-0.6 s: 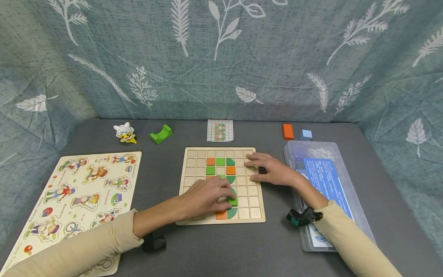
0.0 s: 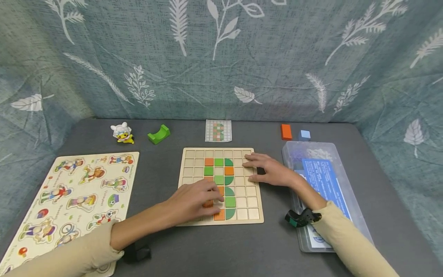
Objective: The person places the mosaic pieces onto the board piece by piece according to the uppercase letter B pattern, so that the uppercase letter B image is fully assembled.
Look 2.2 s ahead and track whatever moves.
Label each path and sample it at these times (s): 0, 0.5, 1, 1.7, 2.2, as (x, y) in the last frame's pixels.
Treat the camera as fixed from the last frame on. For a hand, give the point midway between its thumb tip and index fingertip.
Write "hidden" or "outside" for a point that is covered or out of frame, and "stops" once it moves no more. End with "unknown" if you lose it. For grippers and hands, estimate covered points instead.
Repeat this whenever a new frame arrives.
green square mosaic tile: (165, 212) (165, 212) (166, 213) (166, 213) (189, 214)
left hand: (212, 205) (161, 206) (160, 212) (160, 215) (179, 215)

